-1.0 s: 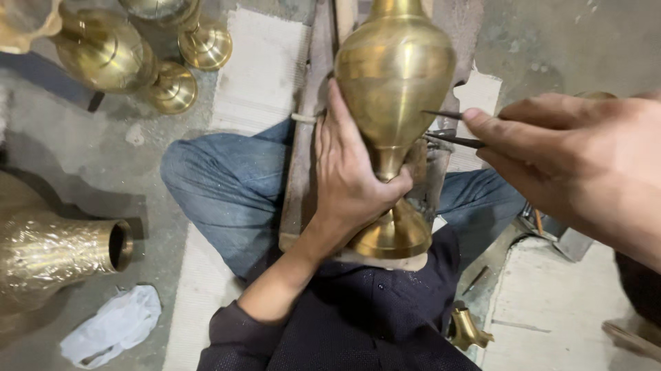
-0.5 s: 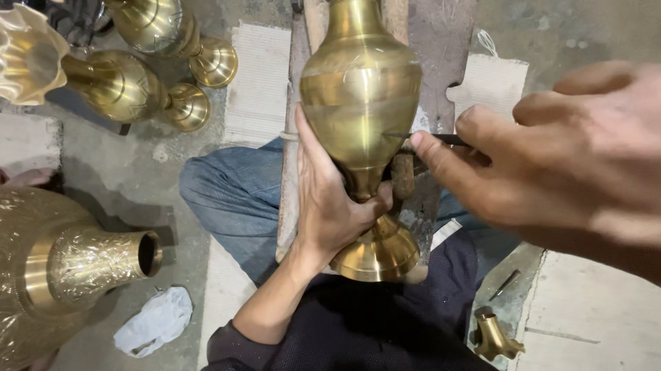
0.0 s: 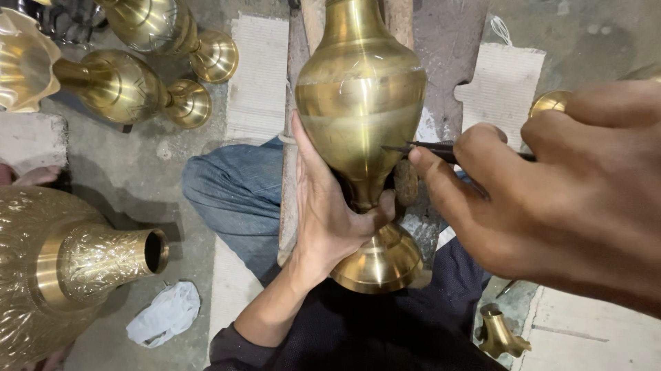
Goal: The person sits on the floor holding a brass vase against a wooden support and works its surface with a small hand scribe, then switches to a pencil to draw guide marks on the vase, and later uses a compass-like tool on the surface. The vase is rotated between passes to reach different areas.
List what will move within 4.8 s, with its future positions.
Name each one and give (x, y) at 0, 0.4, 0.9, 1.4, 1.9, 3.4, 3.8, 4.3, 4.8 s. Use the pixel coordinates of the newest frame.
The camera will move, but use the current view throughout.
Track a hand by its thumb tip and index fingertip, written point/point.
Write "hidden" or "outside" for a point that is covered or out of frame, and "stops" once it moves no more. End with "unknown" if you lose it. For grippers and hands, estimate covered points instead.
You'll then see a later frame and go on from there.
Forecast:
plain brass vase: (362, 134) (362, 134) (364, 134) (370, 133) (368, 142) (357, 155) stops
dark metal divider compass: (449, 153) (448, 151) (503, 153) (524, 170) (507, 180) (430, 225) (427, 222) stops
left hand: (393, 195)/(285, 108) (388, 195)/(292, 106) (398, 196)/(285, 102) (395, 163)/(290, 95) (403, 164)/(291, 101) (395, 174)/(294, 116) stops
right hand: (492, 182)/(424, 168) (476, 178)/(450, 152) (498, 181)/(473, 136) (496, 191)/(521, 148) (505, 185)/(490, 164) (430, 238)/(438, 215) stops

